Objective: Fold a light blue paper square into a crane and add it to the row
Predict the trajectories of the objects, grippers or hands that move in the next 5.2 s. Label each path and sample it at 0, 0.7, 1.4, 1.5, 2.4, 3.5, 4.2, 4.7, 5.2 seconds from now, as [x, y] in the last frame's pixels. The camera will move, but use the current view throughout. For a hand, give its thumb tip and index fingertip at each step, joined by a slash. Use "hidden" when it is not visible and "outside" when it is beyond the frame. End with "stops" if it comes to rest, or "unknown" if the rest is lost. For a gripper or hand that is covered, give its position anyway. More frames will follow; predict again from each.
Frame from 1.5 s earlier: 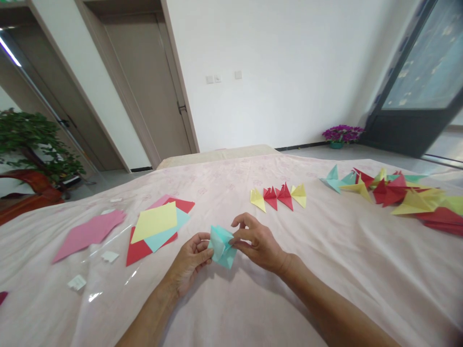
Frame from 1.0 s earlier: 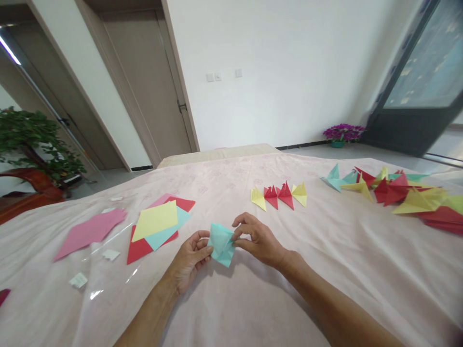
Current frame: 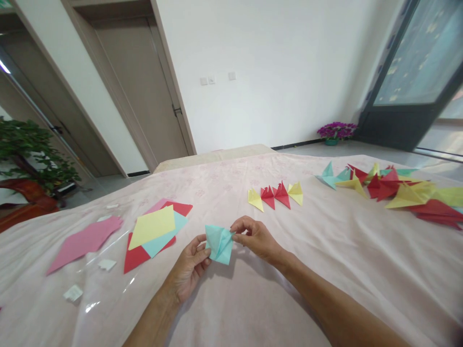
light blue folded origami paper: [219, 243] [221, 245] [215, 238] [215, 239] [212, 243] [213, 245] [209, 244] [208, 247] [208, 248]
left hand: [213, 248]/[211, 237] [214, 250]/[213, 238] [221, 250]/[215, 241] [222, 251]/[218, 242] [225, 253]/[225, 240] [225, 251]/[228, 244] [222, 249]/[222, 246] [219, 249]/[219, 253] [223, 253]/[221, 248]
right hand: [233, 237]/[232, 234] [236, 236]/[238, 237] [224, 248]/[226, 241] [224, 249]/[224, 243] [227, 249]/[226, 243] [229, 243]/[225, 247] [224, 250]/[221, 248] [222, 247]/[219, 250] [222, 243]/[221, 243]

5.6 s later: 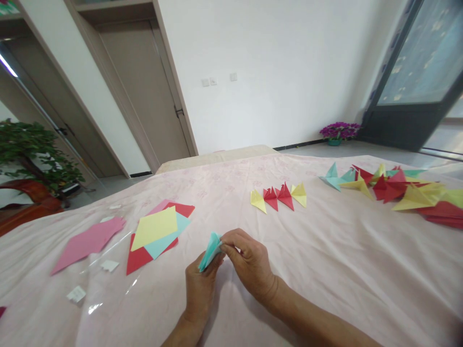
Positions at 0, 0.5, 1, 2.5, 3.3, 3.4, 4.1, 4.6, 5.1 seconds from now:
light blue folded origami paper: [211, 251] [210, 250] [210, 251] [214, 245] [216, 241] stops
left hand: [224, 254]/[223, 252] [221, 254]/[221, 253] [223, 251]/[222, 249] [223, 249]/[221, 247] [220, 248]/[217, 244] [219, 247]/[215, 241] stops
right hand: [225, 246]/[221, 249] [222, 245]/[222, 248] [223, 246]/[221, 243] [229, 246]/[227, 226] [226, 242]/[229, 228] [225, 245]/[228, 230] [229, 251]/[226, 238] [226, 253]/[227, 239] [226, 253]/[230, 240]

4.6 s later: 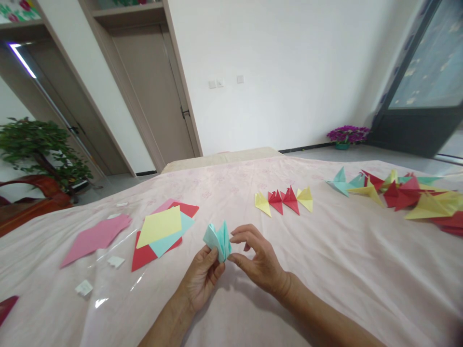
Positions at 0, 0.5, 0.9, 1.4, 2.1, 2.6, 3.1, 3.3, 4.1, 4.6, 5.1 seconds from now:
light blue folded origami paper: [219, 241] [221, 241] [222, 242] [220, 242] [220, 240] [218, 236] [216, 239] [218, 238] [217, 239] [218, 251] [216, 267]
left hand: [219, 248]/[220, 244] [220, 249]/[220, 244] [219, 248]/[221, 241] [217, 248]/[216, 246] [214, 243]/[218, 239] [212, 250]/[212, 242] [218, 250]/[216, 238] [220, 250]/[217, 242] [223, 250]/[220, 246] [207, 236]/[220, 238] [219, 245]/[220, 240]
right hand: [231, 255]/[232, 242] [231, 256]/[235, 243] [234, 255]/[235, 255] [235, 245]/[231, 247] [232, 245]/[227, 245] [234, 248]/[224, 242] [228, 258]/[219, 248] [228, 254]/[221, 247] [231, 251]/[222, 243] [238, 251]/[224, 248] [234, 257]/[218, 258]

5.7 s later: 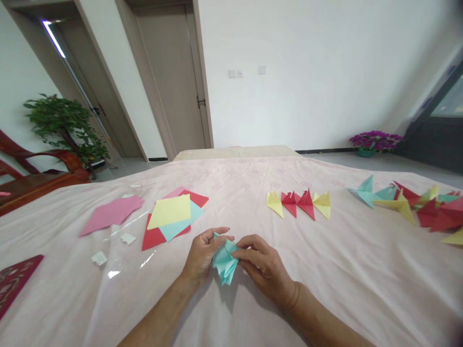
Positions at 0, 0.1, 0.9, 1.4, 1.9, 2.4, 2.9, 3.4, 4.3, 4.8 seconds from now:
left hand: [229, 237]/[228, 230] [229, 238]/[227, 228] [225, 235]/[232, 239] [220, 238]/[231, 234] [225, 253]/[227, 250] [223, 250]/[220, 251] [223, 251]/[219, 249] [226, 256]/[223, 231] [225, 252]/[226, 250] [225, 254]/[223, 259]
right hand: [241, 259]/[231, 256] [240, 259]/[232, 256] [240, 254]/[234, 252] [240, 253]/[236, 254] [239, 256]/[235, 257] [239, 255]/[235, 255] [240, 255]/[237, 253] [242, 252]/[237, 247] [242, 253]/[236, 251] [241, 255]/[233, 254]

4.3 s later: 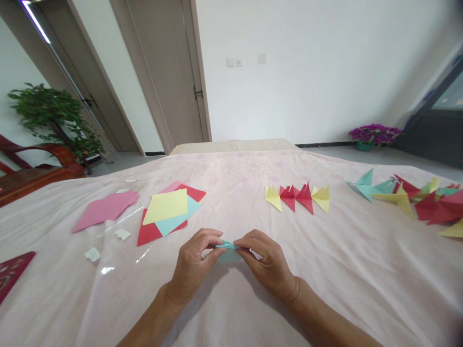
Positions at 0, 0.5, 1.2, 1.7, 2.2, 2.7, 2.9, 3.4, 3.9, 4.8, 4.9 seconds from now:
light blue folded origami paper: [229, 251] [229, 253] [225, 260] [222, 256] [232, 231] [230, 231] [228, 229] [230, 226] [232, 229] [232, 236] [232, 237]
left hand: [222, 248]/[223, 246] [222, 249]/[220, 254] [227, 250]/[225, 243] [223, 239]/[218, 237] [233, 247]/[232, 244] [229, 242]/[229, 238] [229, 243]/[225, 228] [226, 239]/[233, 244] [227, 238]/[232, 239] [226, 238]/[225, 234] [226, 239]/[225, 234]
right hand: [240, 248]/[233, 246] [238, 250]/[230, 249] [236, 256]/[230, 258] [236, 253]/[235, 258] [246, 236]/[247, 241] [235, 255]/[229, 251] [235, 253]/[227, 246] [238, 251]/[227, 248] [250, 241]/[245, 229] [244, 247]/[240, 247] [243, 249]/[240, 249]

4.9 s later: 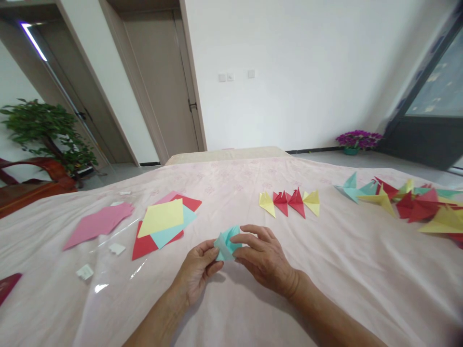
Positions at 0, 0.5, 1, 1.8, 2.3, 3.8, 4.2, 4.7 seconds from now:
left hand: [221, 247]/[221, 242] [227, 250]/[225, 248] [231, 254]/[227, 237] [224, 250]/[223, 252] [228, 255]/[226, 258] [231, 258]/[225, 256] [230, 259]/[225, 259] [231, 259]/[226, 260]
right hand: [238, 255]/[235, 256] [237, 252]/[234, 256] [238, 246]/[238, 246] [234, 252]/[233, 249] [234, 252]/[231, 252] [237, 254]/[233, 254] [236, 246]/[234, 246] [237, 248]/[232, 255]

